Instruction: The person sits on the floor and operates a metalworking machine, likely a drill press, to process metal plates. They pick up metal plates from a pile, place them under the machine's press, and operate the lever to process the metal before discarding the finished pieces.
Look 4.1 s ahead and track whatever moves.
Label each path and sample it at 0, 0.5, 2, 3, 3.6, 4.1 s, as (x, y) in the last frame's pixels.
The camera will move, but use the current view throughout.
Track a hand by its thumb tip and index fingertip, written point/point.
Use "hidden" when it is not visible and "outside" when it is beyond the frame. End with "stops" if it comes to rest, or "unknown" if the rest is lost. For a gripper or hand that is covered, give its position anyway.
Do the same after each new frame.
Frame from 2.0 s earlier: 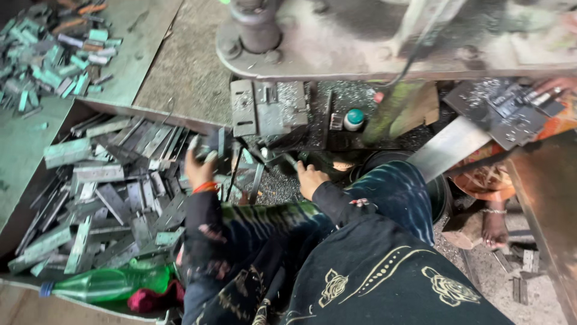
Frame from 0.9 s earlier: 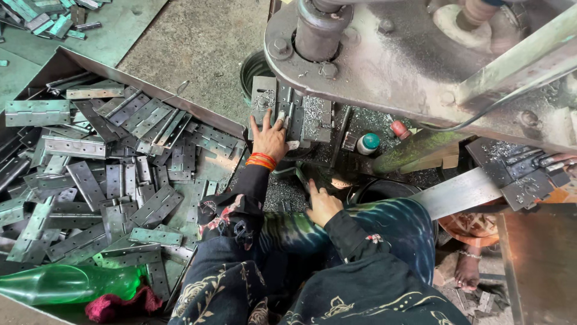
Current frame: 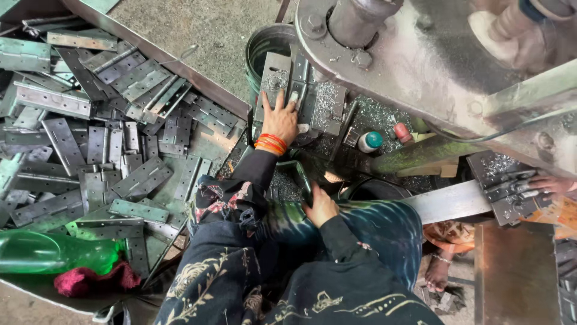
steel butt hinge: (301, 96) (298, 93) (297, 95) (300, 91) (297, 82) (299, 76)
left hand: (295, 116)/(293, 109) (292, 121)/(290, 118) (294, 115)/(290, 112) (295, 114)/(291, 107) (299, 111)/(294, 108) (297, 108)/(291, 97)
right hand: (303, 204)/(314, 178) (307, 195)/(317, 166) (302, 203)/(311, 176) (307, 200)/(315, 173) (302, 206)/(312, 180) (302, 206)/(311, 180)

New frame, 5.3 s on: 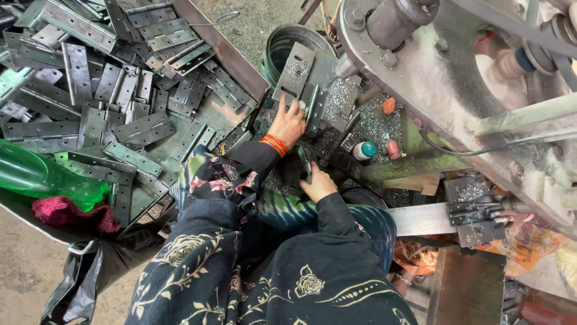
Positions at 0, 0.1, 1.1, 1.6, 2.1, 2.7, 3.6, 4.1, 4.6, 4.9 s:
steel butt hinge: (311, 106) (312, 105) (325, 123) (307, 110) (311, 101) (311, 98) (313, 91) (314, 90) (317, 80) (319, 81)
bent metal lever handle: (305, 160) (303, 158) (301, 164) (301, 164) (300, 165) (298, 163) (298, 166) (300, 163) (294, 169) (302, 161)
left hand: (300, 128)/(297, 123) (305, 124)/(303, 119) (291, 99)/(298, 89) (292, 130)/(297, 114) (296, 121)/(302, 111) (300, 118)/(297, 116) (302, 116)/(299, 112) (302, 125)/(298, 117) (303, 113)/(301, 108) (307, 112)/(305, 103)
right hand: (300, 182)/(313, 161) (300, 183)/(313, 162) (335, 137)/(338, 130) (297, 146)/(302, 125) (296, 190)/(308, 163) (294, 190)/(307, 164) (293, 192)/(307, 169) (297, 187)/(309, 165) (287, 191)/(300, 173) (299, 183)/(310, 163)

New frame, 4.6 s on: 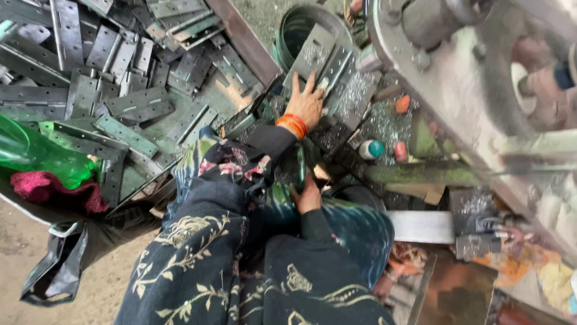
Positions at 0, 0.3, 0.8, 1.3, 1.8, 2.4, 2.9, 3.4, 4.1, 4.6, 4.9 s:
steel butt hinge: (335, 72) (337, 73) (341, 61) (338, 56) (338, 56) (338, 56) (338, 56) (338, 56) (338, 56) hidden hidden
steel butt hinge: (192, 124) (192, 124) (192, 124) (192, 124) (189, 130) (227, 98) (329, 92) (332, 89) (328, 81) (343, 70) (338, 70)
bent metal lever handle: (300, 164) (310, 157) (300, 166) (301, 149) (300, 148) (307, 148) (308, 153) (308, 155) (305, 157) stops
left hand: (317, 107)/(315, 100) (322, 107)/(319, 95) (324, 97)/(323, 83) (213, 111)/(208, 98) (189, 133)/(179, 116) (217, 94)/(208, 67) (313, 100)/(317, 88) (307, 114)/(315, 100) (310, 105)/(307, 98) (318, 100)/(317, 89) (322, 94)/(319, 87)
right hand: (290, 186)/(306, 169) (304, 180)/(318, 160) (290, 191)/(304, 173) (306, 175)/(318, 156) (304, 176)/(318, 156) (305, 179)/(319, 156) (301, 178)/(315, 154) (299, 181)/(317, 154) (299, 179)/(312, 159) (293, 185)/(310, 163) (296, 182)/(312, 160)

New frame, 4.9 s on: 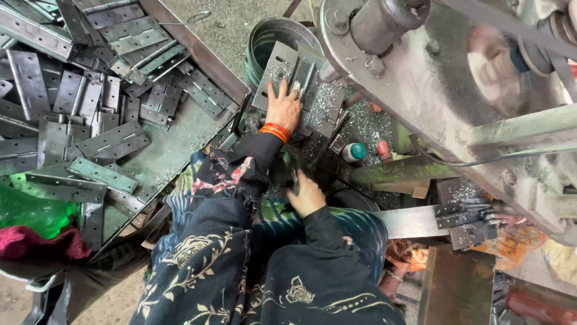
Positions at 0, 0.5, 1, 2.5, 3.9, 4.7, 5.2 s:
steel butt hinge: (305, 81) (310, 77) (304, 76) (299, 111) (297, 104) (301, 95) (306, 83)
left hand: (300, 103)/(297, 97) (300, 109)/(297, 102) (296, 112)/(293, 105) (287, 136)/(283, 131) (291, 137)/(287, 118) (290, 118)/(287, 116) (296, 111)/(296, 104)
right hand: (287, 192)/(300, 168) (291, 185)/(305, 161) (282, 200)/(296, 179) (292, 186)/(304, 164) (296, 143)/(300, 123) (289, 194)/(301, 168) (285, 200)/(299, 177)

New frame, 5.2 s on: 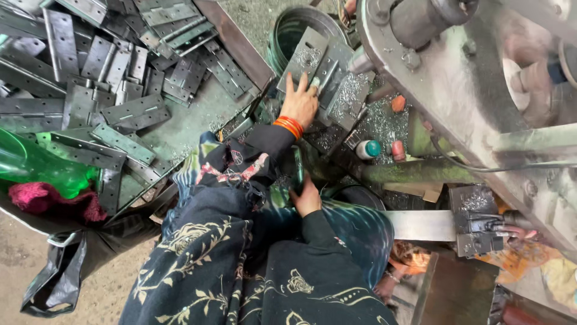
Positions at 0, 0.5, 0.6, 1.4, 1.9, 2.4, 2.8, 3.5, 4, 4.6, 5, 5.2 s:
steel butt hinge: (326, 79) (327, 72) (330, 76) (332, 63) stops
steel butt hinge: (135, 116) (135, 116) (135, 116) (135, 116) (135, 116) (135, 116) (135, 116) (147, 126) (143, 121) (191, 119) (331, 106) (337, 109)
bent metal lever handle: (298, 164) (293, 168) (296, 168) (301, 163) (304, 165) (299, 165) (297, 149) (298, 149) (299, 148) (302, 150) (305, 154) (305, 155)
left hand: (314, 106)/(313, 99) (320, 100)/(316, 95) (318, 108)/(315, 102) (319, 97)/(317, 82) (319, 95)/(316, 81) (318, 97)/(312, 79) (191, 137)/(199, 126) (145, 121)/(145, 108) (154, 126)/(159, 113) (196, 122)/(197, 112) (318, 120)/(330, 116) (325, 131)/(336, 125)
right hand: (291, 194)/(307, 172) (284, 195)/(301, 174) (287, 195)/(302, 174) (295, 184)/(309, 162) (298, 186)/(313, 164) (291, 188)/(304, 171) (303, 178)/(315, 158) (303, 177)/(315, 156) (301, 179)/(313, 157) (300, 182)/(313, 159) stops

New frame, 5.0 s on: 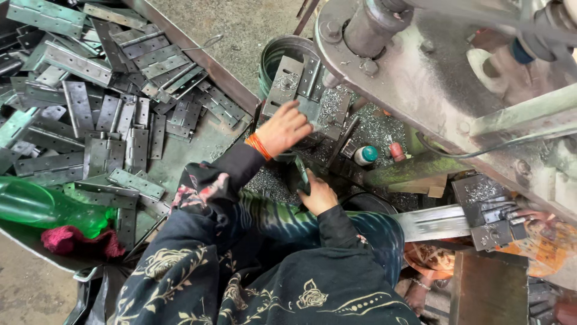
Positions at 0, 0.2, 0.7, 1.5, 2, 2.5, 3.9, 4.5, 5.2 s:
steel butt hinge: (302, 116) (306, 117) (297, 116) (298, 111) (298, 107) (300, 104) (307, 90) (309, 81) (299, 119)
bent metal lever handle: (300, 165) (300, 167) (297, 168) (298, 169) (297, 173) (299, 174) (300, 174) (296, 182) (301, 174)
left hand: (300, 131)/(310, 125) (307, 140)/(315, 133) (285, 139)/(294, 126) (289, 139)/(290, 120) (287, 133)/(291, 126) (293, 129)/(292, 126) (307, 120)/(302, 112) (306, 108)/(302, 99) (292, 144)/(290, 137)
right hand: (299, 193)/(309, 169) (299, 194)/(309, 169) (295, 192)/(306, 168) (295, 194)/(307, 167) (295, 200)/(306, 173) (296, 199)/(308, 175) (299, 199)/(310, 176) (291, 206)/(305, 184) (297, 195)/(310, 173)

